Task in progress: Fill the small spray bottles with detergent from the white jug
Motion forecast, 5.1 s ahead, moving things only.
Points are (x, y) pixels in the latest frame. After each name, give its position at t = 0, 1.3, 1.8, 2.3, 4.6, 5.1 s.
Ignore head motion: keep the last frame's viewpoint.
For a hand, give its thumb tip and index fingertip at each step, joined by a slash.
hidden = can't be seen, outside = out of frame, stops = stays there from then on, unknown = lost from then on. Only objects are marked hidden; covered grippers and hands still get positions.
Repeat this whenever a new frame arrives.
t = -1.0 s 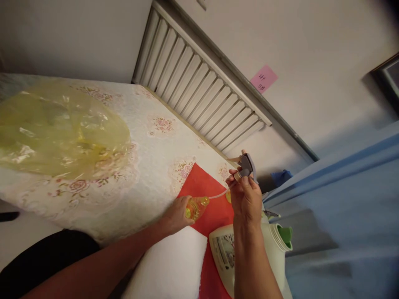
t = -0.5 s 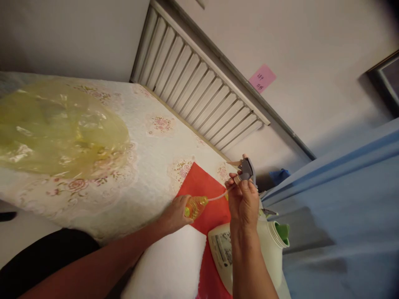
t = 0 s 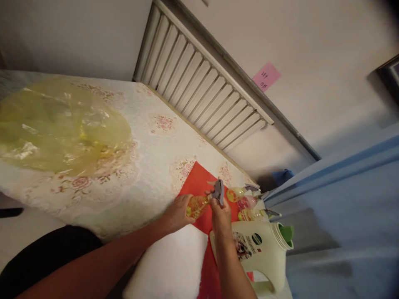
right hand: (212, 197)/(213, 190) (207, 202)/(207, 196) (206, 203)/(205, 198) (204, 201)/(208, 197) (206, 200)/(205, 197) (206, 201)/(204, 198)

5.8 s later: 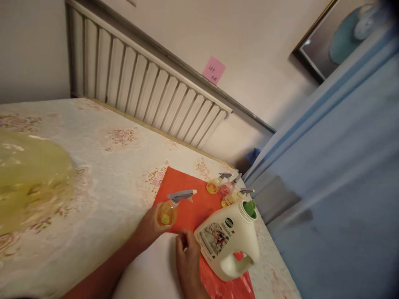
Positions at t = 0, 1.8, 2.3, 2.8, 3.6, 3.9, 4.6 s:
yellow clear spray bottle: (166, 214) (219, 199) stops
gray trigger spray head with tube: (181, 196) (237, 186) stops
white detergent jug: (228, 238) (228, 238) (228, 238) (228, 238) (222, 215) (220, 207) (184, 204)
left hand: (169, 223)/(168, 205) (222, 205)/(222, 193) (188, 205)/(189, 203) (158, 248)/(162, 240) (158, 250)/(163, 243) (158, 250)/(163, 244) (157, 252)/(163, 247)

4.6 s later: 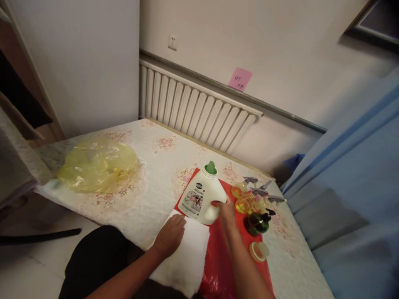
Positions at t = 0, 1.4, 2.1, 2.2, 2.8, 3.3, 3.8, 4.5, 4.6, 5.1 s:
left hand: (182, 228)/(186, 226) (208, 246)/(213, 223) (200, 244)/(204, 220) (200, 243)/(205, 220) (199, 244)/(206, 220) stops
right hand: (217, 199)/(216, 195) (237, 268)/(245, 246) (231, 263)/(240, 241) (230, 263)/(240, 240) stops

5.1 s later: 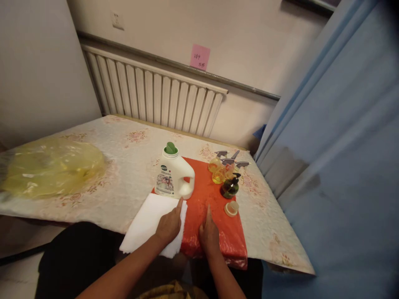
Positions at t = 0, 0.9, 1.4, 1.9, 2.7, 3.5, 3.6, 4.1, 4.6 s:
dark green round bottle: (229, 189) (229, 189) (229, 189) (229, 189) (229, 189) (229, 189) (229, 189) (229, 188) (240, 184)
black pump head with tube: (236, 178) (236, 178) (236, 178) (236, 178) (236, 178) (236, 178) (236, 178) (236, 178) (250, 174)
left hand: (176, 217)/(181, 199) (176, 217)/(181, 199) (176, 218)/(181, 199) (176, 217)/(181, 199) (176, 215)/(180, 204) (154, 183)/(150, 177) (152, 182)/(149, 177) stops
right hand: (205, 224)/(210, 206) (205, 224)/(210, 206) (205, 225)/(210, 206) (205, 225)/(210, 206) (204, 224)/(204, 211) (218, 188)/(223, 184) (224, 187)/(232, 183) (224, 185)/(230, 181) (234, 178)/(241, 179)

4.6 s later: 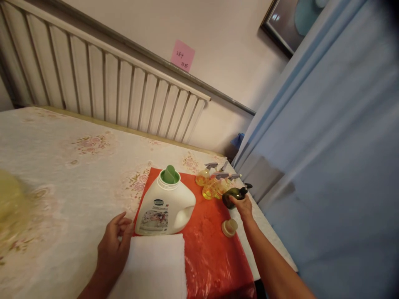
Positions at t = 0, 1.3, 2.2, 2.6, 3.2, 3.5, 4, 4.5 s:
dark green round bottle: (233, 198) (203, 245) (202, 243) (204, 244) (200, 245) (200, 244) (214, 230) hidden
black pump head with tube: (246, 189) (214, 233) (224, 217) (227, 218) (215, 216) (177, 230) (165, 247) (160, 244)
left hand: (131, 223)/(124, 213) (216, 245)/(219, 228) (228, 230)/(226, 218) (228, 231)/(230, 228) (220, 227)/(219, 218) (188, 235)/(183, 224) (170, 252)/(173, 242) (165, 251)/(168, 241)
right hand: (231, 195)/(236, 194) (203, 259)/(212, 230) (206, 261)/(213, 234) (206, 260)/(213, 234) (202, 265)/(213, 231) (201, 260)/(210, 233) (212, 243)/(220, 221) unknown

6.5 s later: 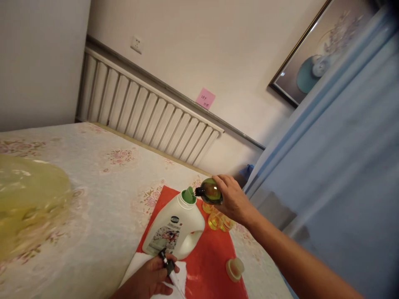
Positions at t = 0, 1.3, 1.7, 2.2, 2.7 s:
right hand: (213, 199)/(210, 179) (222, 195)/(210, 176) (222, 194)/(210, 176) (219, 192)/(208, 174) (217, 190)/(205, 174)

